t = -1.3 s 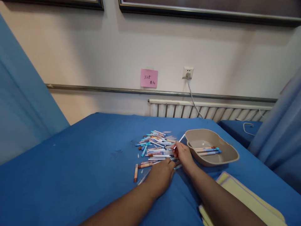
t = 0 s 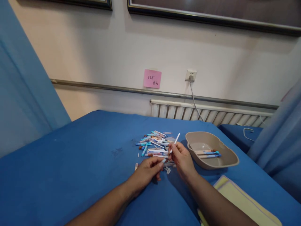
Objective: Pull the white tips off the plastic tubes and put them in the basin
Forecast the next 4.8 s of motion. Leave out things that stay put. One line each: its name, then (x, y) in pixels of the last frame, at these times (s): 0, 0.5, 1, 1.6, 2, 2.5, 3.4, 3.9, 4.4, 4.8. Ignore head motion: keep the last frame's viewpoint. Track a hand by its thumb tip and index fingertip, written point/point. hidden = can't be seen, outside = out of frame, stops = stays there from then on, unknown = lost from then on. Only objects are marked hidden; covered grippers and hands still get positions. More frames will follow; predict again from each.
white pen refill: (175, 143) (175, 144) (183, 140) (184, 142) (174, 147) (170, 150) (163, 162) (162, 162) (155, 149) (154, 147)
gray-blue pen barrel: (163, 161) (162, 162) (145, 162) (150, 157) (158, 160) (153, 168) (151, 178) (150, 176) (149, 161) (147, 162)
left hand: (166, 164)/(166, 165) (166, 163)/(166, 166) (154, 151)/(155, 152) (158, 154)/(155, 159) (163, 161)/(161, 163) (162, 160)/(164, 164) (163, 164)/(167, 170) (163, 163)/(164, 167) (156, 153)/(157, 151) (154, 152)/(155, 149)
right hand: (173, 144)/(169, 146) (171, 146)/(170, 149) (177, 142)/(176, 146) (178, 141)/(177, 144) (171, 147)/(167, 151) (170, 148)/(166, 150) (164, 154)/(166, 159) (164, 154)/(167, 158) (178, 143)/(177, 147) (178, 166)/(179, 164)

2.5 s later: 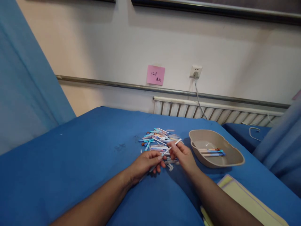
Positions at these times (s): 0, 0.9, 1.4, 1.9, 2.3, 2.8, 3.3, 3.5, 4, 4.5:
white pen refill: (173, 147) (166, 159) (165, 158) (157, 145) (157, 144) (158, 144) (163, 152) (164, 153) (166, 154) (166, 158)
gray-blue pen barrel: (156, 164) (157, 172) (154, 170) (153, 156) (151, 157) (151, 159) (154, 161) (156, 160) (158, 159) (159, 161)
translucent plastic tube: (181, 162) (181, 162) (181, 162) (181, 162) (175, 162) (172, 160) (172, 147) (172, 148) (173, 150) (171, 156)
left hand: (165, 157)/(166, 161) (165, 160)/(169, 167) (166, 160)/(167, 163) (158, 149)/(160, 148) (157, 149)/(158, 145) (158, 150)/(160, 147) (163, 155)/(164, 154) (164, 156)/(164, 155) (165, 158)/(164, 156) (166, 161)/(167, 161)
right hand: (173, 145)/(169, 147) (167, 151)/(169, 155) (167, 150)/(169, 154) (181, 140)/(180, 144) (180, 163)/(181, 161) (176, 160)/(178, 162) (175, 145)/(177, 149) (177, 143)/(176, 148) (179, 141)/(176, 149) (172, 147)/(173, 154)

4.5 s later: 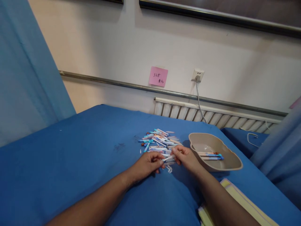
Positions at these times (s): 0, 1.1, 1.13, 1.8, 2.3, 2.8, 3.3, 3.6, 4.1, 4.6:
white pen refill: (166, 159) hidden hidden (165, 158) (156, 146) (153, 143) (152, 140) (152, 139) (153, 142) (146, 135)
translucent plastic tube: (171, 157) (171, 158) (171, 158) (174, 155) (180, 149) (168, 168) stops
left hand: (165, 162)/(166, 162) (164, 164)/(166, 166) (164, 164)/(166, 166) (163, 162)/(164, 166) (158, 149)/(156, 150) (156, 145)/(153, 145) (154, 144)/(152, 145) (153, 143)/(152, 144) (155, 145)/(153, 146) (148, 139)/(146, 139)
right hand: (172, 149)/(173, 156) (168, 161)/(170, 159) (168, 161)/(171, 159) (170, 158)/(171, 157) (177, 150)/(178, 151) (172, 170)/(171, 169) (178, 158)/(177, 161) (179, 157)/(179, 159) (177, 163)/(176, 161) (175, 158)/(176, 160)

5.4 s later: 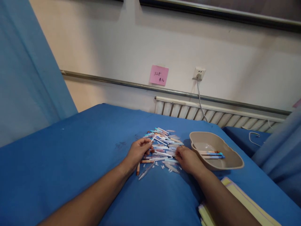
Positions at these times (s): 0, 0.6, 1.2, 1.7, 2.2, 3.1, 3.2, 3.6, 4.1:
white pen refill: (153, 139) (157, 142) (148, 136) (141, 131) (142, 132) (163, 151) (163, 151) hidden hidden
gray-blue pen barrel: hidden (148, 154) (142, 149) (137, 145) (136, 145) (153, 154) (154, 155) (156, 157) (158, 161)
orange pen tube with brown end: (138, 168) (138, 168) (138, 168) (138, 168) (152, 160) (173, 147) (172, 148) (167, 154) (169, 158)
left hand: (154, 143)/(153, 144) (156, 143)/(158, 149) (149, 140)/(151, 140) (142, 135)/(144, 134) (142, 135)/(144, 135) (160, 154)/(164, 154) (160, 155)/(165, 155) (161, 160)/(163, 155) (164, 163)/(166, 161)
right hand: (178, 156)/(177, 157) (176, 151)/(176, 150) (175, 156)/(174, 155) (174, 156)/(172, 154) (134, 172)/(135, 167) (176, 145)/(175, 148) (175, 146)/(175, 149) (167, 156)/(168, 155) (165, 160)/(166, 159)

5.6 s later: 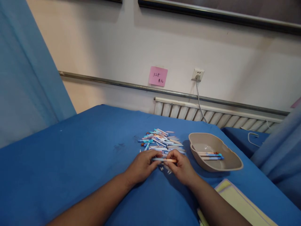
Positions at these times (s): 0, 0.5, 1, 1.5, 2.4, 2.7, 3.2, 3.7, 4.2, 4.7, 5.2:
gray-blue pen barrel: (158, 159) (159, 159) (158, 158) (157, 151) (140, 141) (140, 142) (148, 151) (153, 153) stops
orange pen tube with brown end: (170, 161) (171, 161) (170, 159) (165, 151) (144, 132) (145, 133) (159, 147) (164, 152) stops
left hand: (161, 162)/(164, 159) (161, 161)/(164, 158) (160, 161)/(163, 155) (157, 153)/(162, 151) (142, 138)/(145, 140) (144, 139)/(146, 142) (156, 151)/(155, 151) (159, 154)/(161, 155) (158, 155)/(161, 155) (158, 155)/(161, 156) (159, 156)/(161, 158)
right hand: (165, 162)/(167, 162) (165, 162)/(167, 161) (165, 161)/(167, 161) (173, 152)/(167, 156) (159, 157)/(156, 154) (151, 155)/(151, 154) (173, 149)/(172, 150) (176, 149)/(176, 151) (176, 150)/(175, 151) (174, 153)/(174, 151) (173, 153)/(174, 154)

